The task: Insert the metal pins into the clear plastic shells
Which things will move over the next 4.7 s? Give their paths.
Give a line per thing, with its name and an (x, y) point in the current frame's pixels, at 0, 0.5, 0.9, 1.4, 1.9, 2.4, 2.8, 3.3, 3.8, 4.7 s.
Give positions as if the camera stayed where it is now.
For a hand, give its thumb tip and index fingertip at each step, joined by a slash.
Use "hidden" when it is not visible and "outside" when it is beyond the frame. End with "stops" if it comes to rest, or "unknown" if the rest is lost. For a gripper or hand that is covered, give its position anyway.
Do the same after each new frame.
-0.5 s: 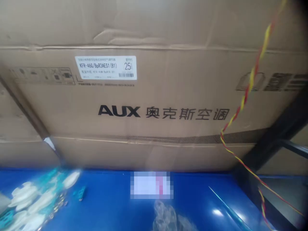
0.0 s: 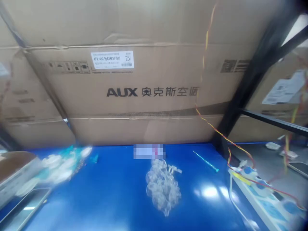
pile of clear plastic shells: (163, 187) (163, 187) (164, 180) (164, 186) (160, 190) (161, 190) (162, 193) (167, 187) (178, 182) (191, 182)
clear plastic shell: hidden hidden hidden hidden hidden hidden hidden (172, 161) (178, 156) (151, 196)

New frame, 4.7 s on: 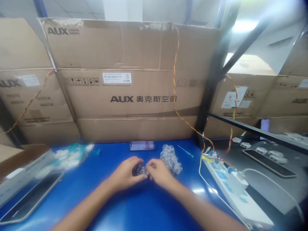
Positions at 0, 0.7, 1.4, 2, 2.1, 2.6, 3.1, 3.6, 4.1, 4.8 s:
clear plastic shell: (143, 171) (145, 172) (144, 172) (145, 174) (145, 174) (146, 173) (145, 170) (143, 166) (141, 164) (147, 168)
left hand: (146, 177)/(145, 165) (147, 177)/(146, 173) (145, 172)/(143, 171) (143, 173)/(146, 175) (143, 173)/(146, 175) (139, 165)/(139, 167) (144, 168)/(143, 170) (144, 168)/(144, 167) (142, 167)/(142, 166) (144, 173)/(148, 173)
right hand: (149, 168)/(147, 170) (151, 171)/(149, 172) (148, 168)/(145, 169) (149, 169)/(145, 167) (149, 169)/(145, 167) (150, 166)/(148, 167) (148, 166)/(146, 165) (148, 165)/(145, 166) (146, 164)/(141, 163) (154, 166)/(152, 168)

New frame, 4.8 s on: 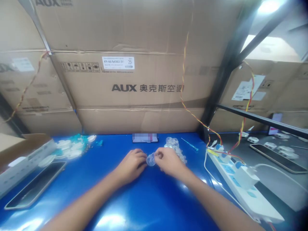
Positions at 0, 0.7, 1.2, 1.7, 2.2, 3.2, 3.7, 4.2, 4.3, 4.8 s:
clear plastic shell: (151, 160) (146, 164) stops
clear plastic shell: hidden (167, 151) (158, 150) (148, 160) (144, 157) (143, 154) (138, 150) (137, 149) (140, 150) (145, 156)
left hand: (146, 165)/(150, 165) (149, 169)/(152, 162) (148, 161)/(150, 156) (145, 153)/(144, 161) (141, 151)/(142, 157) (141, 153)/(142, 155) (137, 150)/(136, 155) (135, 146)/(135, 150) (138, 147)/(139, 152) (142, 153)/(145, 155)
right hand: (157, 158)/(155, 159) (168, 150)/(171, 152) (156, 146)/(157, 148) (146, 152)/(147, 157) (147, 151)/(146, 159) (144, 157)/(143, 153) (149, 156)/(147, 159) (149, 151)/(146, 152) (151, 149)/(148, 148) (147, 154)/(143, 151)

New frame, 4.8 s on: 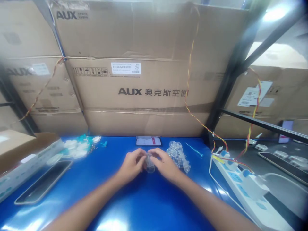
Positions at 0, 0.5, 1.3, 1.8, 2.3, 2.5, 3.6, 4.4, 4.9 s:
clear plastic shell: (149, 160) (149, 160) (146, 156) (141, 150) (149, 155) (149, 155) (147, 155) (140, 146) (148, 156)
left hand: (146, 156)/(148, 158) (145, 158)/(150, 157) (142, 155)/(145, 157) (139, 148)/(139, 150) (147, 153)/(146, 154) (147, 153)/(146, 155) (145, 155)/(144, 155) (137, 150)/(137, 150) (144, 156)/(144, 158)
right hand: (151, 157)/(147, 154) (151, 162)/(148, 158) (147, 163)/(146, 160) (149, 162)/(146, 162) (150, 161)/(147, 157) (150, 161)/(147, 155) (151, 160)/(150, 156) (146, 163)/(144, 164) (168, 148)/(169, 150)

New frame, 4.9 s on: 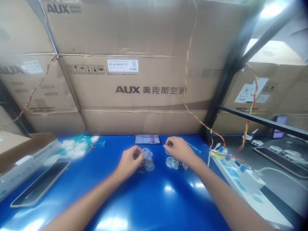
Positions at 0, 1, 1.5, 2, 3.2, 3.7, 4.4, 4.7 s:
clear plastic shell: hidden (153, 152) (147, 153) (147, 153) (142, 150) (147, 154) stops
left hand: (143, 154)/(143, 156) (152, 158)/(152, 156) (147, 153)/(145, 152) (146, 153)/(144, 153) (142, 153)/(139, 153) (147, 156)/(143, 156) (143, 157)/(144, 158) (141, 155)/(142, 157)
right hand: (167, 145)/(168, 148) (156, 148)/(157, 154) (150, 153)/(149, 153) (150, 155)/(148, 156) (147, 158)/(146, 162) (152, 157)/(146, 153) (149, 153)/(150, 155) (149, 154)/(151, 163)

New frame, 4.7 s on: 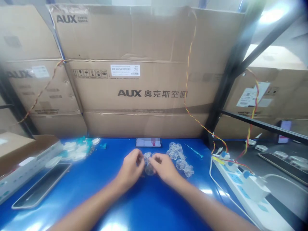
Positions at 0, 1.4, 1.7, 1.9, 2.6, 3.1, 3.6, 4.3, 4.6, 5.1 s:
clear plastic shell: (147, 158) (146, 159) (140, 150) (137, 146) (144, 156) (147, 158) hidden hidden hidden hidden
clear plastic shell: hidden hidden hidden hidden hidden (177, 162) (149, 157) stops
left hand: (142, 158)/(143, 160) (144, 160)/(145, 163) (137, 153)/(138, 156) (133, 150)/(133, 152) (142, 158)/(140, 153) (140, 153)/(139, 152) (153, 163)/(155, 167) (143, 161)/(145, 164) stops
right hand: (149, 158)/(152, 166) (147, 159)/(149, 169) (149, 164)/(149, 171) (147, 163)/(146, 168) (178, 161)/(181, 160) (178, 163)/(180, 162) (150, 157)/(153, 161) (148, 166)/(147, 160) (148, 165)/(148, 155) (148, 163)/(148, 155)

